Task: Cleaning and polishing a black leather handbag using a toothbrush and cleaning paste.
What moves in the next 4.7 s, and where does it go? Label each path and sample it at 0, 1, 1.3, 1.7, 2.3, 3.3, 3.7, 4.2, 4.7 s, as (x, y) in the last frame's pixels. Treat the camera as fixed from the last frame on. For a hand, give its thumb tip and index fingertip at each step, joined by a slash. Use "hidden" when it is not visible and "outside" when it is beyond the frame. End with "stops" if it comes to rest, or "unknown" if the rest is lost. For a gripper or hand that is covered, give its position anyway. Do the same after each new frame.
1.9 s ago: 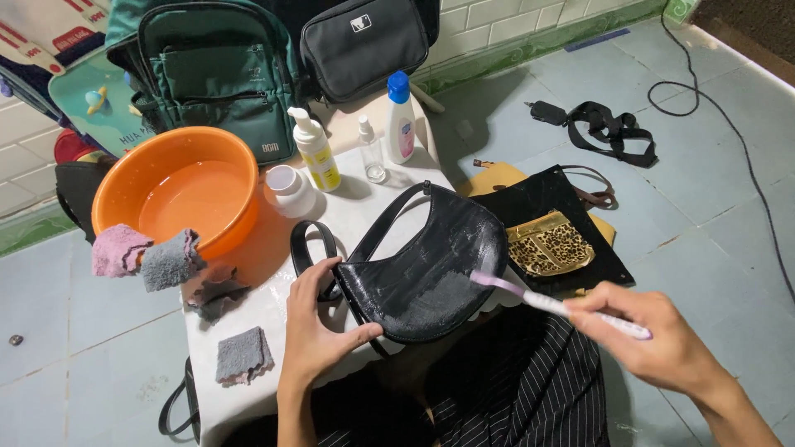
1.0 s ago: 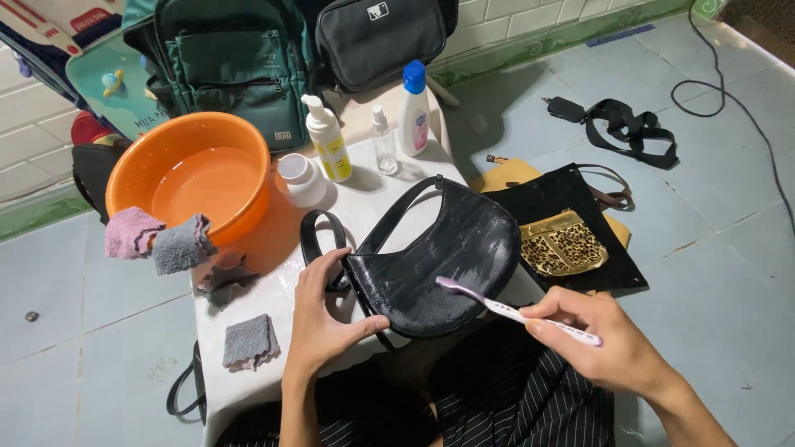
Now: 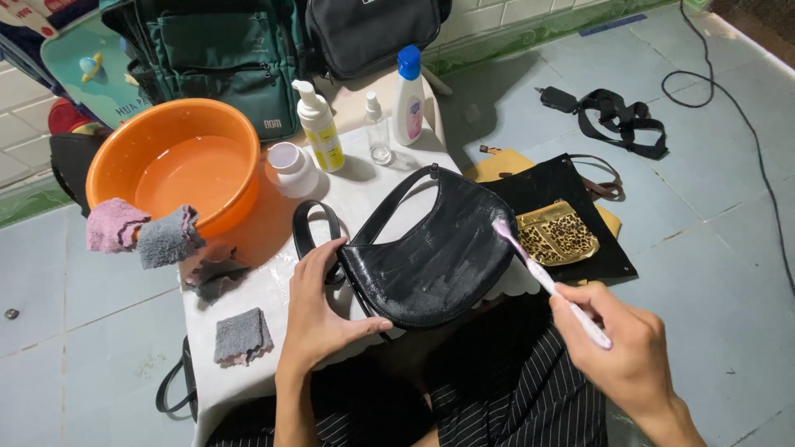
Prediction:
purple and white toothbrush: (548, 282) (512, 310) (542, 305) (525, 309) (519, 296) (447, 348) (441, 349) (493, 350) (474, 382)
left hand: (396, 330)/(344, 243) (396, 328)/(343, 246) (394, 328)/(341, 246) (391, 322)/(339, 267) (390, 326)/(339, 276) (388, 331)/(345, 279) (387, 330)/(346, 279) (408, 346)/(352, 320) (416, 338)/(358, 315)
right hand: (550, 333)/(547, 321) (530, 330)/(534, 325) (550, 349)/(550, 341) (544, 327)/(547, 321) (525, 328)/(525, 324) (462, 362)/(466, 354) (459, 368)/(457, 358) (507, 379)/(508, 369) (482, 411)/(488, 415)

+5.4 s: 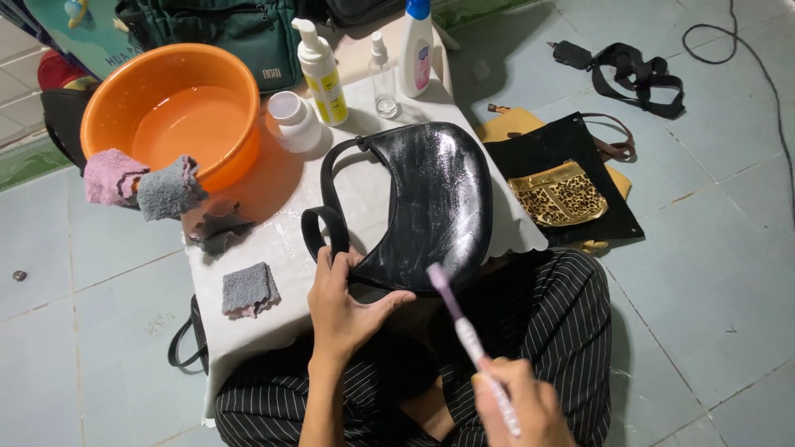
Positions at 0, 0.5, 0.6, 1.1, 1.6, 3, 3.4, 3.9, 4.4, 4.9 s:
black leather handbag: (432, 211) (431, 210) (427, 215) (407, 208) stops
purple and white toothbrush: (473, 348) (474, 351) (476, 344) (506, 261) (533, 222) (485, 233) (478, 177) (461, 186) (475, 228) (498, 230)
left hand: (415, 296)/(362, 270) (391, 291)/(373, 277) (378, 288)/(366, 270) (332, 253)/(328, 238) (332, 246)/(324, 228) (337, 248)/(325, 230) (338, 247)/(327, 231) (337, 246)/(326, 230) (352, 273)/(325, 235) (353, 275)/(323, 236)
right hand: (479, 387)/(490, 370) (493, 384)/(495, 367) (495, 376)/(490, 357) (519, 304)/(514, 288) (541, 258)/(535, 247) (505, 233)/(501, 234) (484, 213)/(479, 210) (474, 218)/(468, 215) (490, 265)/(479, 257) (516, 266)/(503, 250)

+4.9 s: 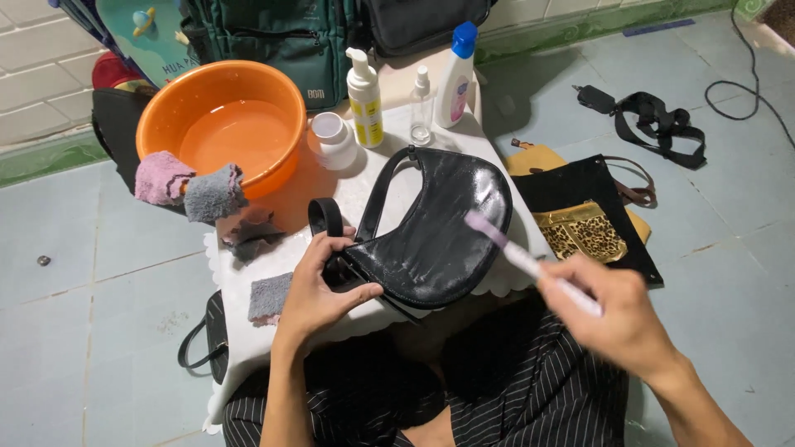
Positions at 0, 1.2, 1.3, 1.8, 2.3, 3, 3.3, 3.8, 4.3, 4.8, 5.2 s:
black leather handbag: (441, 232) (437, 232) (438, 229) (441, 228) (442, 232) (441, 232) (444, 237) (440, 233) (442, 235) (440, 235) (488, 225)
purple and white toothbrush: (532, 264) (509, 297) (509, 286) (464, 311) (444, 313) (542, 262) (518, 320) (508, 308) (478, 339) (513, 306) (528, 350)
left hand: (382, 293)/(357, 252) (380, 292)/(354, 256) (382, 292)/(355, 254) (382, 293)/(356, 254) (382, 295)/(356, 254) (383, 291)/(356, 252) (385, 294)/(357, 257) (385, 291)/(358, 250) (390, 295)/(361, 252) (393, 298)/(363, 257) (480, 302)/(436, 285)
right hand: (547, 302)/(535, 285) (525, 323)/(521, 310) (512, 330)/(509, 319) (479, 338)/(475, 323) (468, 334)/(461, 317) (536, 310)/(532, 292) (537, 335)/(522, 319) (530, 334)/(513, 314) (493, 357)/(493, 345) (526, 335)/(524, 322) (535, 384)/(537, 362)

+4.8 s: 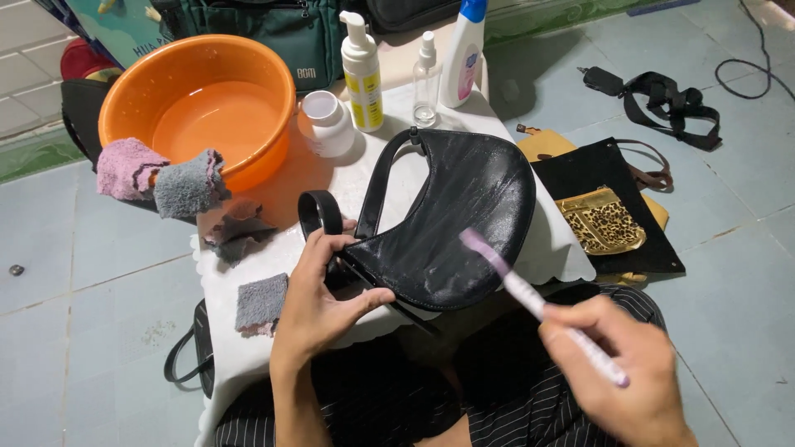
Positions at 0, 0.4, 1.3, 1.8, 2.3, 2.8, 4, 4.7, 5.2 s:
black leather handbag: (451, 226) (508, 212) (500, 214) (504, 213) (500, 209) stops
purple and white toothbrush: (539, 305) (557, 356) (588, 297) (585, 280) (585, 244) (572, 286) (531, 351) (498, 346) (526, 311)
left hand: (399, 302)/(362, 256) (502, 302)/(449, 285) (477, 316)/(441, 268) (461, 316)/(424, 299) (461, 312)/(426, 294) (457, 310)/(439, 283) (453, 317)/(439, 294) (448, 316)/(435, 290) (452, 317)/(435, 288)
right hand: (557, 339)/(554, 324) (568, 395)/(569, 370) (579, 351)/(555, 320) (580, 331)/(555, 308) (585, 293)/(556, 288) (575, 348)/(547, 349) (519, 405)/(507, 415) (484, 410)/(478, 425) (540, 377)/(526, 388)

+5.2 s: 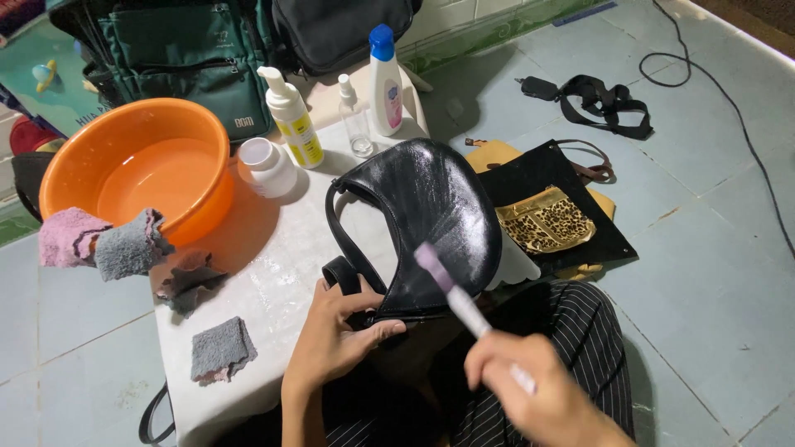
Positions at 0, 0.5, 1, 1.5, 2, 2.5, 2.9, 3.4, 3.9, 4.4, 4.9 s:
black leather handbag: (436, 228) (441, 225) (443, 226) (439, 226) (445, 225) (436, 225) (415, 248) (380, 246) stops
purple and white toothbrush: (473, 318) (502, 269) (485, 295) (471, 275) (500, 315) (516, 345) (521, 316) (383, 272) (381, 296) (423, 257) (394, 304)
left hand: (406, 334)/(390, 308) (407, 331)/(390, 307) (408, 331)/(393, 310) (405, 330)/(390, 312) (401, 322)/(391, 310) (391, 320)/(378, 307) (342, 326)/(338, 322) (290, 295)/(289, 288) (293, 299)/(293, 292) stops
right hand: (493, 380)/(481, 392) (514, 295)/(499, 270) (518, 303)/(499, 286) (505, 277)/(489, 266) (538, 332)/(523, 309) (547, 369)/(540, 344) (534, 362)/(527, 333) (413, 277)/(409, 276) (417, 299)/(407, 289) (443, 284)/(440, 280) (436, 298)/(426, 290)

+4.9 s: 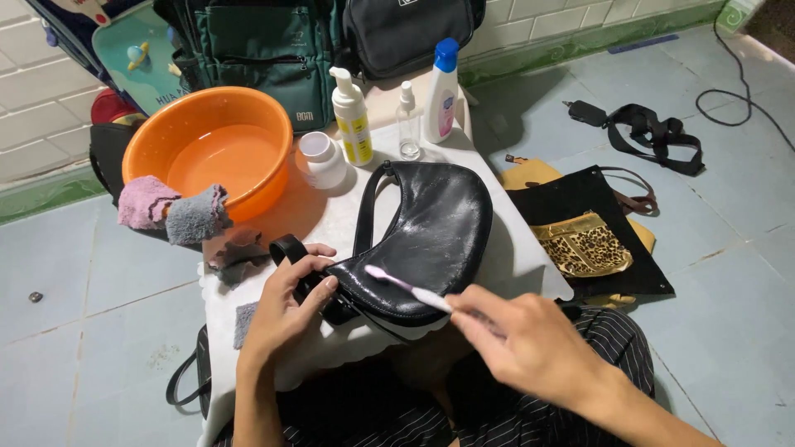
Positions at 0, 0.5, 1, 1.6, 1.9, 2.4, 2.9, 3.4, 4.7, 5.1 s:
black leather handbag: (420, 246) (421, 244) (422, 244) (417, 242) (418, 240) (402, 248) stops
purple and white toothbrush: (435, 299) (507, 298) (519, 307) (526, 289) (520, 297) (531, 262) (463, 262) (454, 276) (442, 289) (421, 308)
left hand: (334, 284)/(334, 281) (333, 283)/(333, 279) (333, 282)/(332, 279) (428, 358)/(368, 330) (430, 300)/(397, 313) (391, 316)/(351, 322) (318, 286)/(302, 270) (306, 271)/(307, 247) stops
right hand: (476, 299)/(467, 290) (547, 297)/(528, 290) (557, 308)/(539, 302) (552, 319)/(537, 305) (545, 330)/(529, 313) (554, 310)/(544, 296) (480, 303)/(472, 293) (466, 315)/(457, 309) (469, 316)/(466, 304) (454, 324)/(450, 312)

